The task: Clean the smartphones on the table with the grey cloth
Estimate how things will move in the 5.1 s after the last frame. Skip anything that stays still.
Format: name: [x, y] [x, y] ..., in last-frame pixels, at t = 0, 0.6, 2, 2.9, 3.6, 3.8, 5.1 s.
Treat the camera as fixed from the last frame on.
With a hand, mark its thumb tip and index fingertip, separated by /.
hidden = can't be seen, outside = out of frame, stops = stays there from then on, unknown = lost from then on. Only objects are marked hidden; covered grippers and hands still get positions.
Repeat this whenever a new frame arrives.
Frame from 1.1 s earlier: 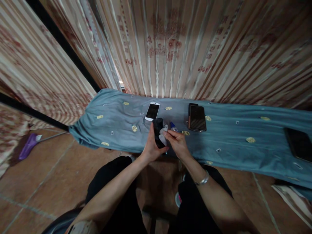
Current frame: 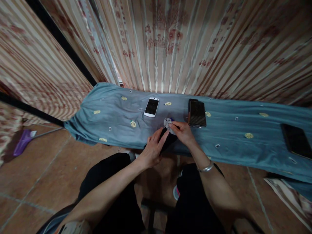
smartphone with blue-purple back: [168, 138] [163, 133] [154, 122] [140, 123] [138, 128] [137, 128] [165, 137]
small grey cloth: [168, 125] [172, 125] [159, 136] [151, 135] [150, 139] [151, 140] [161, 124]
left hand: [160, 154]/[168, 131] [160, 148]/[161, 123] [160, 129]/[143, 114] [139, 113]/[141, 118] [128, 111]/[145, 117] [127, 110]/[144, 116] [170, 138]/[160, 123]
right hand: [167, 125]/[166, 128] [170, 123]/[169, 127] [157, 131]/[158, 137] [151, 141]/[146, 131] [151, 145]/[148, 134] [150, 144]/[148, 134] [169, 119]/[158, 119]

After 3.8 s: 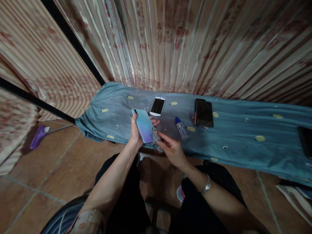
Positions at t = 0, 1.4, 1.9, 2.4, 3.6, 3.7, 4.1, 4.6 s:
smartphone with blue-purple back: [144, 126] [171, 136] [172, 141] [175, 138] [163, 127] [163, 127] [155, 123] [159, 137]
small grey cloth: [156, 138] [167, 123] [170, 120] [175, 116] [164, 125] [163, 124] [154, 132] [155, 118]
left hand: [135, 109]/[151, 115] [176, 137]/[166, 123] [178, 138]/[176, 133] [164, 128]/[177, 135] [153, 123]/[163, 121] [152, 122]/[162, 120] [144, 119]/[157, 115] [152, 127]/[158, 119]
right hand: [156, 142]/[154, 132] [175, 119]/[164, 118] [170, 124]/[168, 118] [185, 114]/[178, 119] [157, 140]/[154, 125] [156, 142]/[152, 126] [156, 146]/[147, 134] [159, 124]/[153, 113]

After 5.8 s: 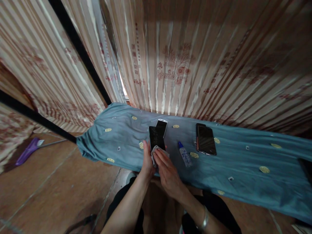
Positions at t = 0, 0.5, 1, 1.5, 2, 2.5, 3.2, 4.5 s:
smartphone with blue-purple back: [157, 142] [171, 150] [173, 159] [170, 154] [161, 146] [155, 143] [156, 146] [168, 159]
small grey cloth: [156, 153] [166, 143] [169, 140] [172, 141] [162, 148] [157, 156] [155, 160] [164, 141]
left hand: [146, 141]/[160, 139] [165, 149]/[168, 146] [169, 151]/[172, 149] [165, 148]/[171, 142] [152, 140]/[162, 139] [144, 137]/[156, 137] [145, 137]/[159, 137] [165, 149]/[167, 144]
right hand: [159, 166]/[154, 152] [169, 154]/[166, 140] [174, 148]/[171, 134] [174, 148]/[172, 135] [166, 157]/[161, 144] [163, 163]/[156, 151] [159, 167]/[151, 157] [169, 146]/[164, 134]

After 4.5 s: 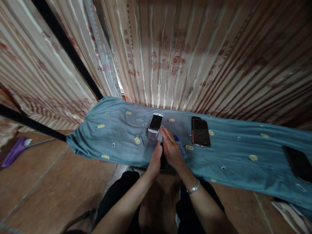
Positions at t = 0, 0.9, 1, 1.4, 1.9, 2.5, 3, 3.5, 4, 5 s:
smartphone with blue-purple back: [164, 153] [157, 145] [154, 142] [147, 142] [145, 142] [145, 145] [148, 142] [155, 149] [161, 156] [159, 150]
small grey cloth: [160, 136] [162, 137] [160, 140] [155, 148] [152, 157] [143, 157] [143, 155] [151, 144] [158, 137] [165, 139]
left hand: [161, 144]/[163, 138] [150, 136]/[158, 134] [146, 135]/[155, 133] [137, 135]/[148, 134] [132, 135]/[144, 137] [132, 137]/[145, 136] [134, 139]/[145, 133] [146, 144]/[156, 137] [152, 145]/[159, 138] [148, 141]/[156, 135]
right hand: [164, 141]/[159, 129] [164, 142]/[161, 131] [162, 145]/[158, 134] [159, 156]/[152, 141] [159, 162]/[149, 152] [146, 161]/[137, 156] [147, 156]/[137, 151] [154, 145]/[147, 139] [161, 139]/[155, 133] [168, 141]/[161, 137]

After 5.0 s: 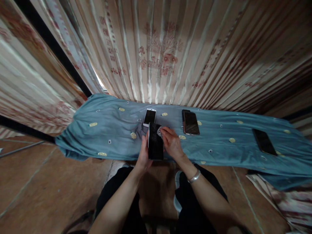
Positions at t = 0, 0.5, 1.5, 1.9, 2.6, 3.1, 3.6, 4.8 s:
smartphone with blue-purple back: [156, 142] [151, 138] [156, 140] [157, 140] [161, 147] [161, 147] [158, 143] [144, 136]
small grey cloth: [160, 131] [156, 141] [155, 141] [153, 142] [159, 130] [163, 129] [166, 133] [157, 152]
left hand: [145, 134]/[151, 128] [139, 131]/[149, 126] [143, 134]/[154, 127] [144, 133]/[155, 128] [155, 139]/[162, 134] [154, 141]/[162, 134] [150, 136]/[157, 130] [131, 130]/[142, 125]
right hand: [163, 133]/[156, 130] [160, 143]/[152, 138] [159, 145]/[151, 138] [159, 146]/[149, 139] [162, 136]/[155, 129] [166, 131]/[160, 126] [166, 131]/[162, 129] [157, 150]/[152, 149]

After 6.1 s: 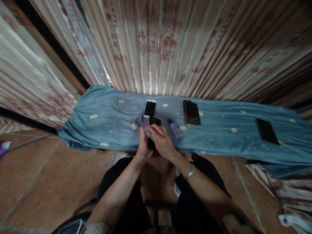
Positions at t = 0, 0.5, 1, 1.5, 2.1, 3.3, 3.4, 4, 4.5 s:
smartphone with blue-purple back: [154, 134] [156, 138] [151, 134] [149, 129] [154, 135] [153, 135] [153, 135] [148, 130] [143, 126]
small grey cloth: [148, 130] [154, 122] [151, 126] [143, 139] [149, 129] [158, 122] [158, 122] [152, 132] [148, 138]
left hand: [141, 126]/[152, 121] [146, 128]/[153, 121] [139, 126]/[149, 118] [134, 125]/[144, 119] [144, 128]/[154, 123] [148, 126]/[150, 119] [148, 126]/[150, 119] [141, 123]/[143, 118] [134, 121]/[140, 121]
right hand: [152, 134]/[144, 127] [157, 125]/[153, 117] [154, 131]/[148, 123] [148, 146]/[138, 137] [153, 134]/[145, 127] [161, 125]/[157, 118] [162, 126]/[157, 118] [156, 139]/[150, 130] [152, 145]/[145, 137]

